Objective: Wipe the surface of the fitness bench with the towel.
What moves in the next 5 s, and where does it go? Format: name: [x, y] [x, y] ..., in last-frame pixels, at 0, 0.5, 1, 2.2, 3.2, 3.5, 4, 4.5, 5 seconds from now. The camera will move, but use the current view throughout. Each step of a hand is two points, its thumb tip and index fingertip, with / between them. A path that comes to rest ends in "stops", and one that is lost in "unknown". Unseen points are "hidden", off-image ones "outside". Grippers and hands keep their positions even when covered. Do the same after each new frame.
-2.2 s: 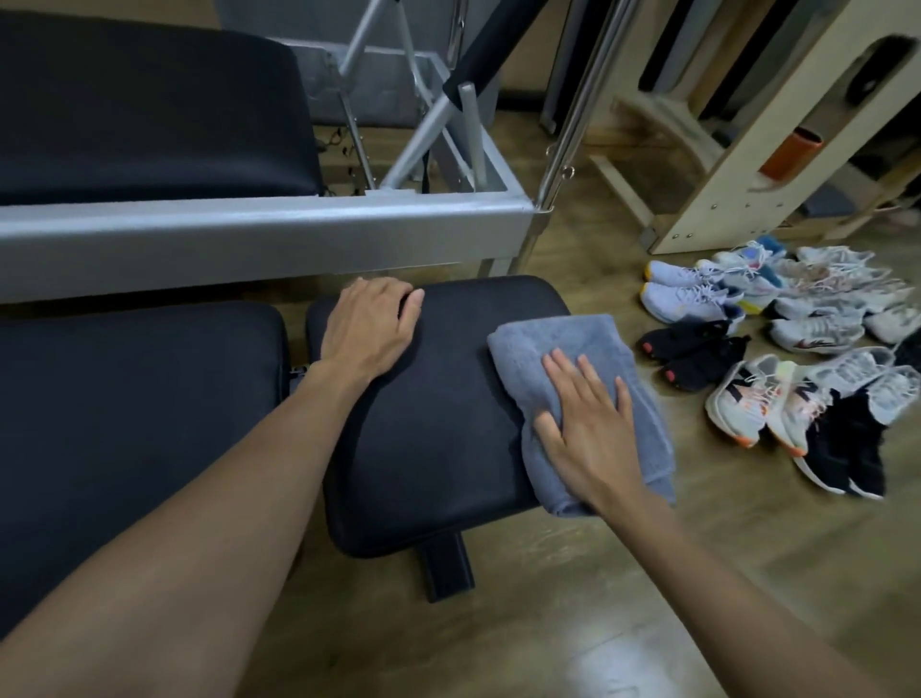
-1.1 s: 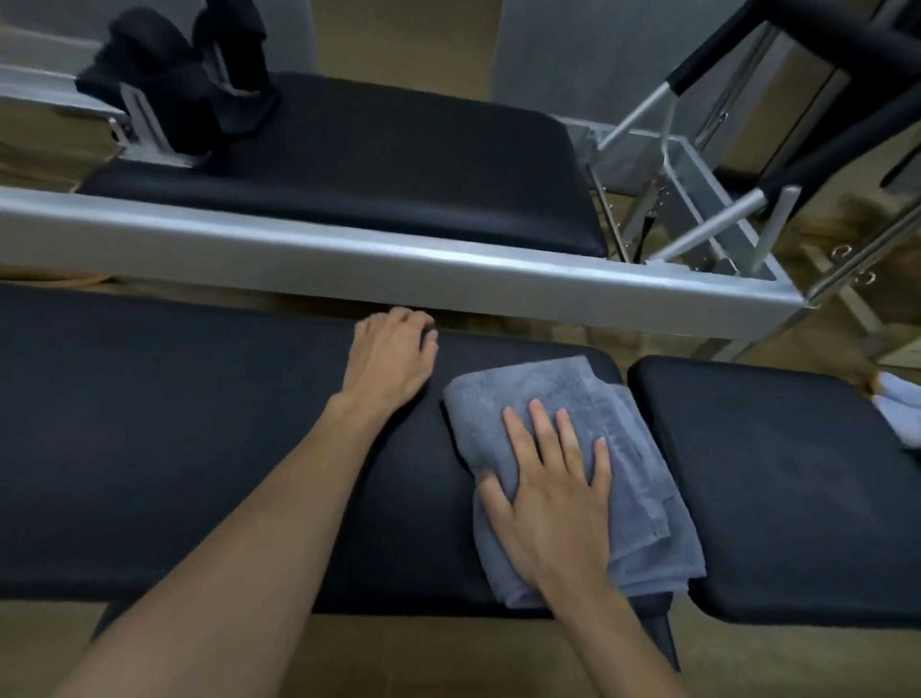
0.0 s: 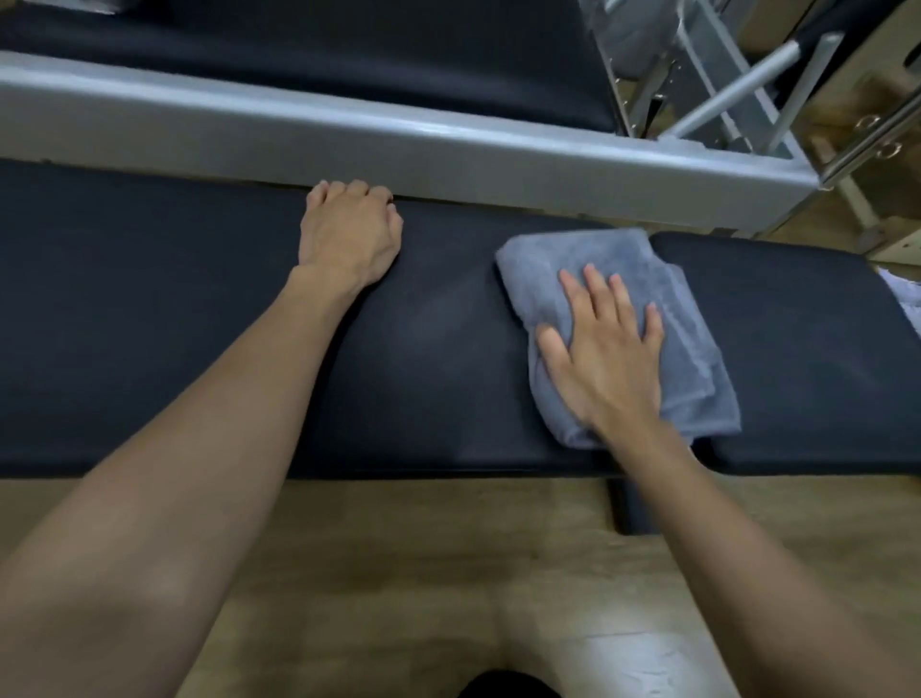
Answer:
folded gray towel: [616, 337] [592, 310] [485, 254] [357, 214] [244, 206] [233, 209] [64, 382] [103, 197] outside
left hand: [385, 204]/[374, 202] [383, 210]/[374, 203] [321, 204]/[323, 185] [135, 179]/[148, 171] [16, 172]/[32, 185] outside/[11, 171] outside outside outside
right hand: [544, 325]/[564, 276] [529, 309]/[552, 257] [413, 247]/[438, 205] [270, 186]/[307, 169] [127, 178]/[180, 160] [120, 201]/[161, 147] outside/[10, 344] outside/[42, 135] outside

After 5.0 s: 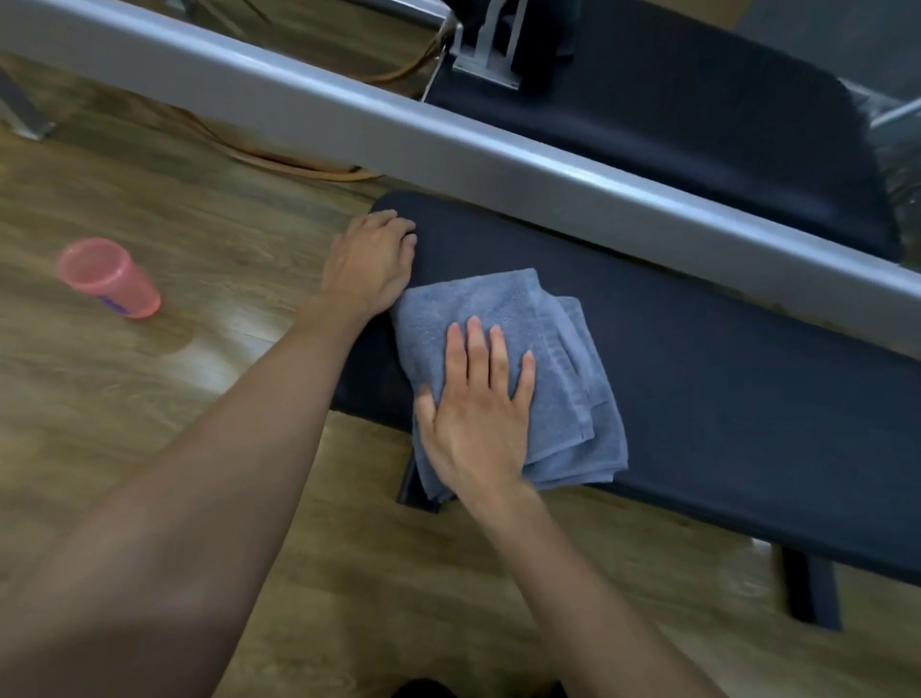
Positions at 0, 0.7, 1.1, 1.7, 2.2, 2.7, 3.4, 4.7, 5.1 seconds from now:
folded gray towel: [509, 381] [456, 236] [408, 317] [434, 275] [523, 296] [781, 376] outside [440, 284] [661, 338]
left hand: [406, 233]/[405, 227] [349, 177]/[364, 197] [335, 238]/[322, 226] [401, 214]/[391, 204] [511, 242]/[493, 206] [795, 324]/[777, 283] outside [410, 243]/[390, 233] [663, 288]/[627, 261]
right hand: [426, 388]/[459, 336] [379, 220]/[408, 178] [292, 322]/[330, 268] [402, 233]/[410, 189] [503, 269]/[517, 217] [775, 345]/[794, 301] outside [416, 254]/[421, 205] [647, 307]/[664, 257]

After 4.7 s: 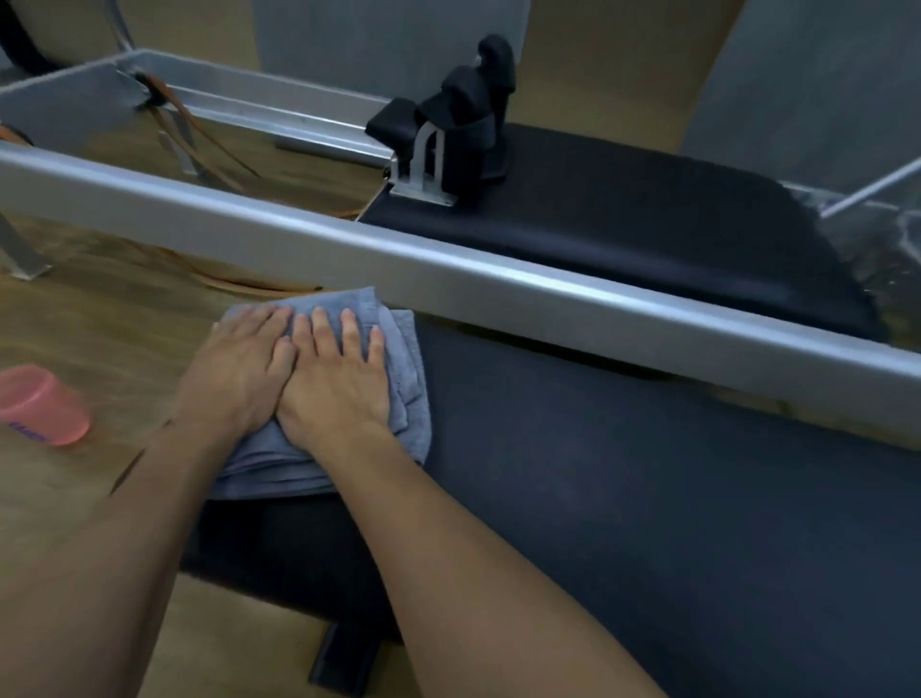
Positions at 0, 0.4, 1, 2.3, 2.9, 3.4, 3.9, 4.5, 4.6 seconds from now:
folded gray towel: [328, 391] [594, 444] outside outside outside outside outside outside outside
left hand: [282, 347]/[277, 340] [579, 383]/[547, 355] outside outside outside outside outside outside outside
right hand: [288, 359]/[303, 307] [567, 406]/[582, 348] outside outside outside outside outside outside outside

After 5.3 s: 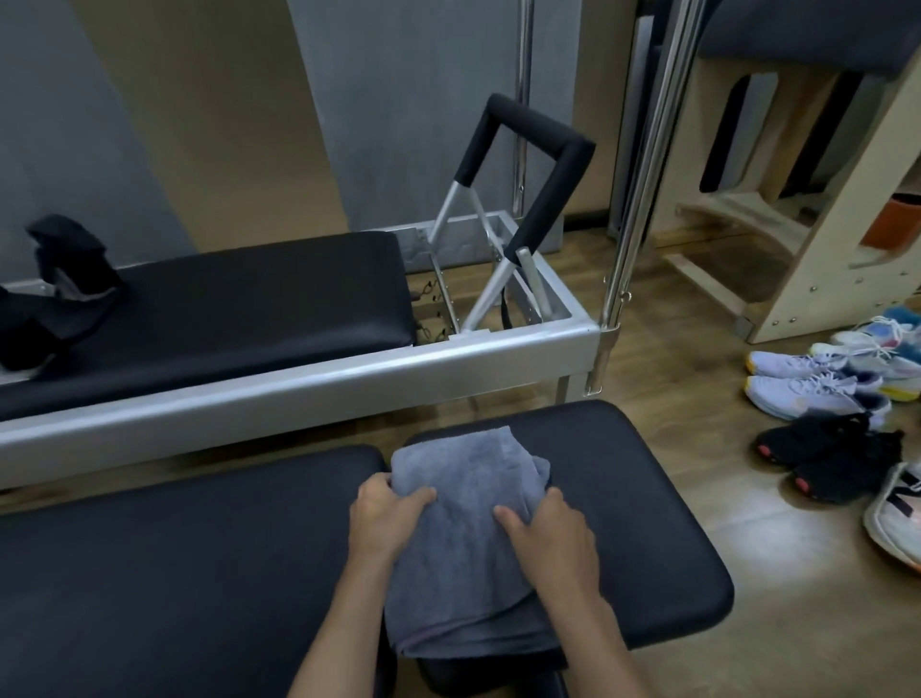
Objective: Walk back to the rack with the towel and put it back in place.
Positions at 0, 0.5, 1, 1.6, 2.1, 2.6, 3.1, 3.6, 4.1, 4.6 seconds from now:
folded gray towel: [469, 541] [431, 468] [457, 344] hidden hidden hidden hidden hidden hidden hidden
left hand: [437, 490]/[412, 489] [370, 397]/[361, 389] [365, 238]/[357, 233] unknown
right hand: [495, 504]/[531, 511] [473, 434]/[481, 440] [539, 300]/[553, 300] unknown

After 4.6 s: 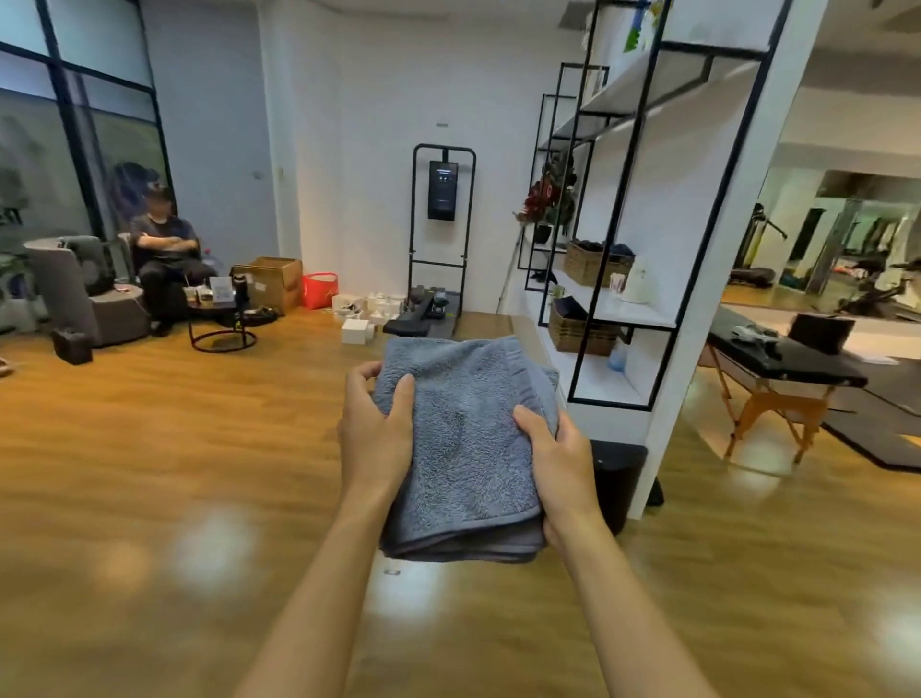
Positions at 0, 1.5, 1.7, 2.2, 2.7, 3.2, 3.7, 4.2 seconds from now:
folded gray towel: [465, 448] [481, 261] [496, 264] [535, 309] [584, 367] [606, 381] stops
left hand: [408, 373]/[391, 362] [475, 246]/[473, 245] [493, 250]/[493, 249] [541, 301]/[544, 298] [587, 355]/[595, 352] [609, 369]/[612, 370] stops
right hand: [515, 408]/[512, 398] [493, 256]/[496, 256] [508, 259]/[513, 260] [544, 309]/[546, 310] [594, 368]/[594, 370] [616, 383]/[617, 387] stops

